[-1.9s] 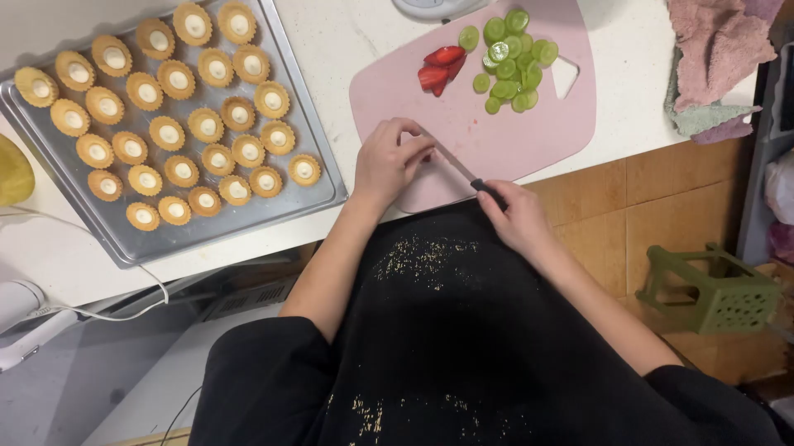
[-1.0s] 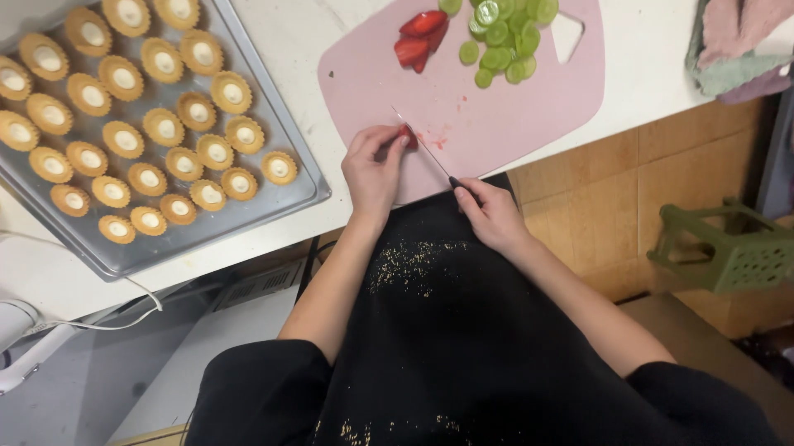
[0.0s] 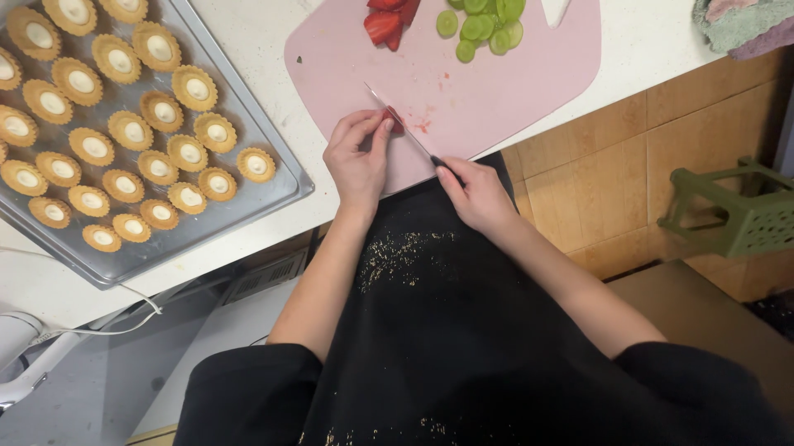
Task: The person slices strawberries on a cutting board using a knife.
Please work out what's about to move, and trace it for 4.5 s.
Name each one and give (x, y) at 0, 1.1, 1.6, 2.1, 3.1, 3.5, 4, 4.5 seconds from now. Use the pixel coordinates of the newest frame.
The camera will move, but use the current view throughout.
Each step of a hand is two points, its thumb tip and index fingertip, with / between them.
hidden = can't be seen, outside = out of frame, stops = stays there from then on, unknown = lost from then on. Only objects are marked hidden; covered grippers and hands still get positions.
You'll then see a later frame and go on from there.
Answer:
black-handled knife: (416, 141) (460, 145) (475, 144) (437, 140) (418, 149) (420, 148) (412, 140) (442, 160)
red strawberry: (391, 120) (398, 137) (398, 137) (386, 126) (389, 114) (388, 115) (385, 113) (389, 123)
left hand: (388, 124)/(381, 116) (383, 102)/(383, 90) outside (394, 134)/(378, 109) (386, 123)/(379, 115) (386, 124)/(379, 117) (385, 122)/(379, 114) (387, 134)/(394, 120)
right hand: (441, 172)/(439, 164) (488, 180)/(489, 168) (500, 180)/(501, 165) (464, 172)/(454, 176) (447, 178)/(444, 169) (447, 177)/(445, 170) (440, 170)/(439, 161) (467, 184)/(466, 177)

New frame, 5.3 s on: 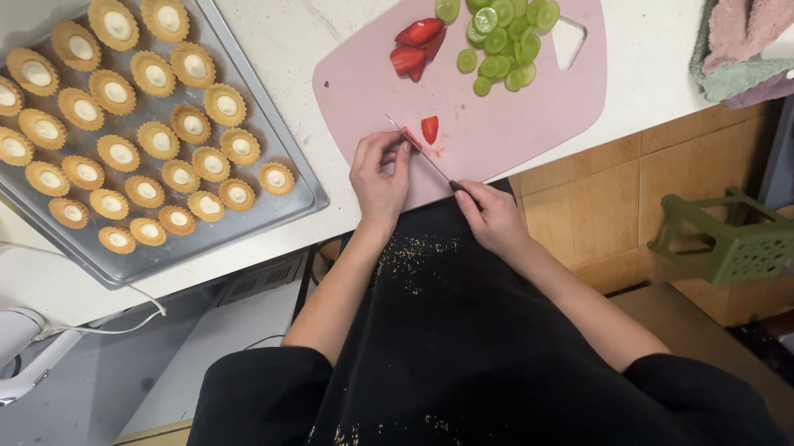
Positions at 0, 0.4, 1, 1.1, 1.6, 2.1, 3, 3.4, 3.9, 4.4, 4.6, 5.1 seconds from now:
black-handled knife: (433, 164) (432, 163) (443, 172) (451, 178) (464, 178) (449, 175) (438, 169) (438, 170) (435, 165) (437, 166) (441, 171) (461, 170)
left hand: (405, 143)/(400, 134) (406, 142)/(400, 135) (406, 142)/(401, 136) (407, 143)/(401, 136) (405, 148)/(400, 137) (406, 148)/(400, 139) (407, 143)/(400, 137) (405, 143)/(400, 138) (406, 142)/(399, 139) (406, 139)/(399, 137) (407, 140)/(399, 135) (411, 150)/(419, 130)
right hand: (459, 195)/(456, 184) (457, 193)/(455, 183) (466, 199)/(464, 188) (473, 206)/(473, 197) (487, 210)/(484, 203) (476, 201)/(473, 195) (463, 198)/(461, 190) (463, 198)/(462, 191) (458, 194)/(457, 186) (458, 192)/(456, 185) (465, 197)/(463, 191) (484, 194)/(482, 186)

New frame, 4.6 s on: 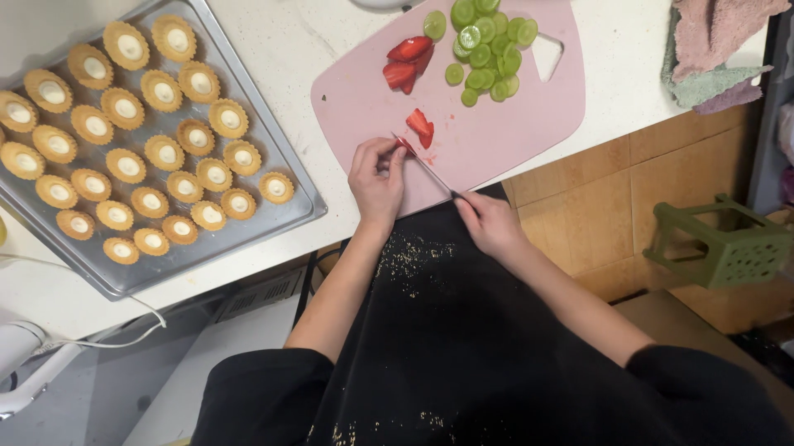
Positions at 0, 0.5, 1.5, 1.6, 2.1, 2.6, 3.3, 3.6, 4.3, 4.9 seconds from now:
black-handled knife: (437, 178) (456, 177) (428, 170) (429, 168) (429, 173) (430, 174) (430, 174) (432, 175) (465, 179) (456, 183)
left hand: (403, 149)/(395, 144) (407, 158)/(414, 138) (403, 151)/(397, 143) (405, 152)/(397, 140) (406, 154)/(400, 144) (406, 154)/(399, 146) (404, 153)/(400, 146) (405, 152)/(399, 145) (415, 157)/(414, 144) (413, 155)/(410, 145)
right hand: (460, 203)/(459, 197) (478, 199)/(476, 192) (451, 196)/(448, 193) (450, 195)/(447, 193) (451, 199)/(448, 195) (452, 200)/(449, 194) (450, 197)/(449, 191) (451, 197)/(450, 190) (488, 205)/(487, 202) (480, 207)/(479, 204)

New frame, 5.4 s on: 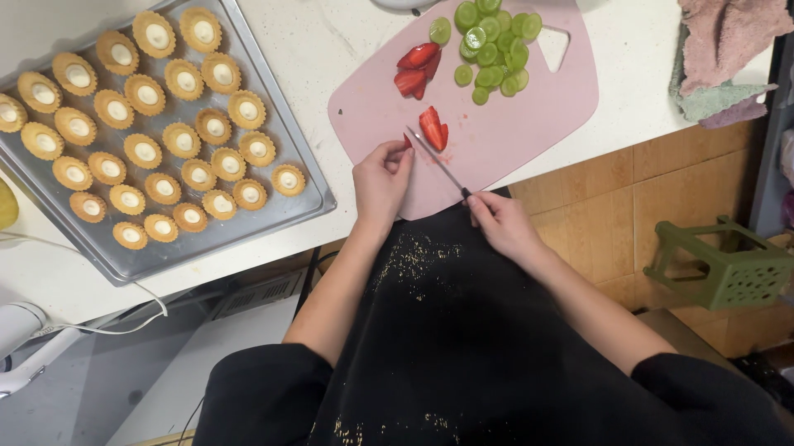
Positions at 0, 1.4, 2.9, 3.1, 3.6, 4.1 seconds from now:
black-handled knife: (448, 173) (427, 163) (432, 167) (440, 174) (492, 170) (512, 161)
red strawberry: (406, 142) (399, 136) (406, 138) (409, 138) (416, 136) (421, 146)
left hand: (410, 151)/(404, 144) (401, 139)/(399, 137) (406, 145)/(398, 136) (406, 144)/(399, 135) (419, 149)/(398, 127) (420, 154)/(410, 138)
right hand: (471, 199)/(466, 206) (448, 191)/(447, 187) (453, 193)/(451, 189) (462, 200)/(459, 195) (515, 202)/(509, 202) (535, 198)/(526, 199)

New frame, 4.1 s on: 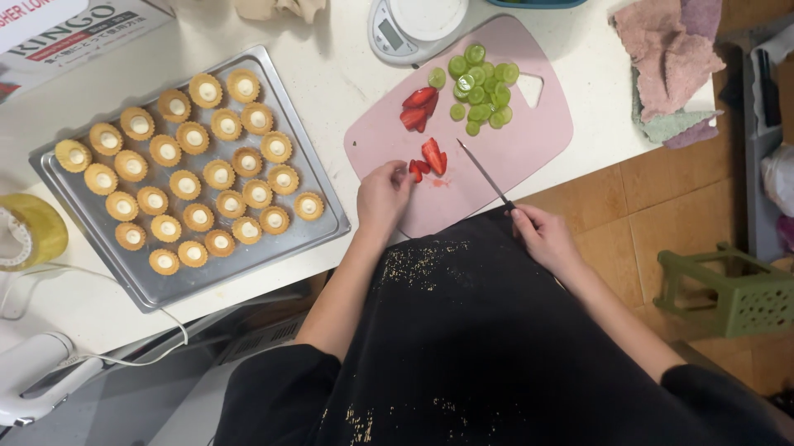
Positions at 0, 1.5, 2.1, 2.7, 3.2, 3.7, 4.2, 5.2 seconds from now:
black-handled knife: (491, 182) (467, 206) (461, 190) (545, 200) (556, 205) (573, 218) (476, 192) (410, 180)
red strawberry: (413, 171) (401, 190) (378, 196) hidden hidden hidden hidden hidden
red strawberry: hidden outside outside outside outside (453, 90) (398, 188) (379, 172)
small bunch of strawberry slices: (434, 157) (417, 178) (416, 171) (418, 133) stops
left hand: (412, 177)/(404, 165) (404, 193)/(394, 193) (373, 205)/(369, 198) (319, 23)/(316, 10) outside outside (408, 184)/(394, 177) (390, 177)/(377, 174)
right hand: (514, 212)/(508, 215) (500, 212)/(500, 207) (491, 198)/(495, 198) (571, 227)/(564, 226) (576, 236)/(566, 235) (588, 253)/(577, 252) (507, 215)/(509, 232) (437, 200)/(435, 196)

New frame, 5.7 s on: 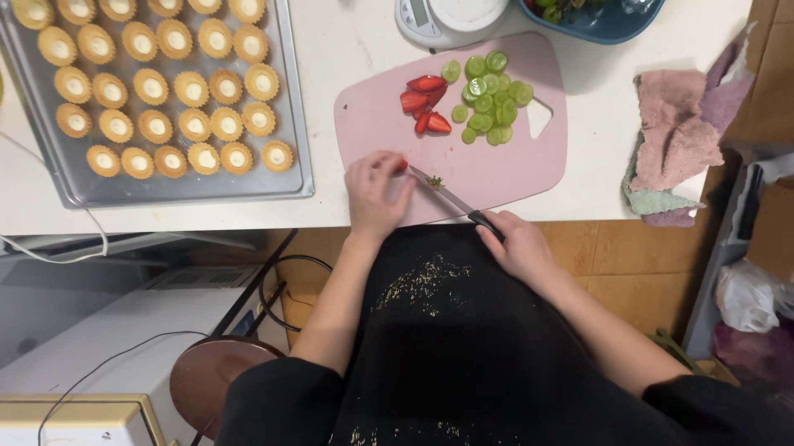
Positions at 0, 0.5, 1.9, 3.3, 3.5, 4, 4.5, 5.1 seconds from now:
black-handled knife: (457, 202) (485, 218) (426, 190) (442, 212) (447, 208) (465, 219) (430, 196) (421, 199)
red strawberry: (398, 166) (415, 193) (409, 165) (405, 168) (409, 174) (419, 188) (407, 168) (404, 169)
leafy strawberry top: (435, 181) (398, 103) hidden hidden hidden hidden hidden hidden
left hand: (411, 181)/(402, 159) (390, 114)/(385, 109) (408, 171)/(405, 157) (413, 174)/(414, 148) (418, 175)/(427, 166) outside (408, 178)/(401, 158) (405, 167)/(401, 158)
right hand: (482, 230)/(483, 216) (507, 252)/(509, 236) (439, 223)/(432, 220) (456, 242)/(459, 233) (460, 234)/(465, 221) (477, 253)/(480, 243) (441, 231)/(437, 226) (433, 231)/(434, 223)

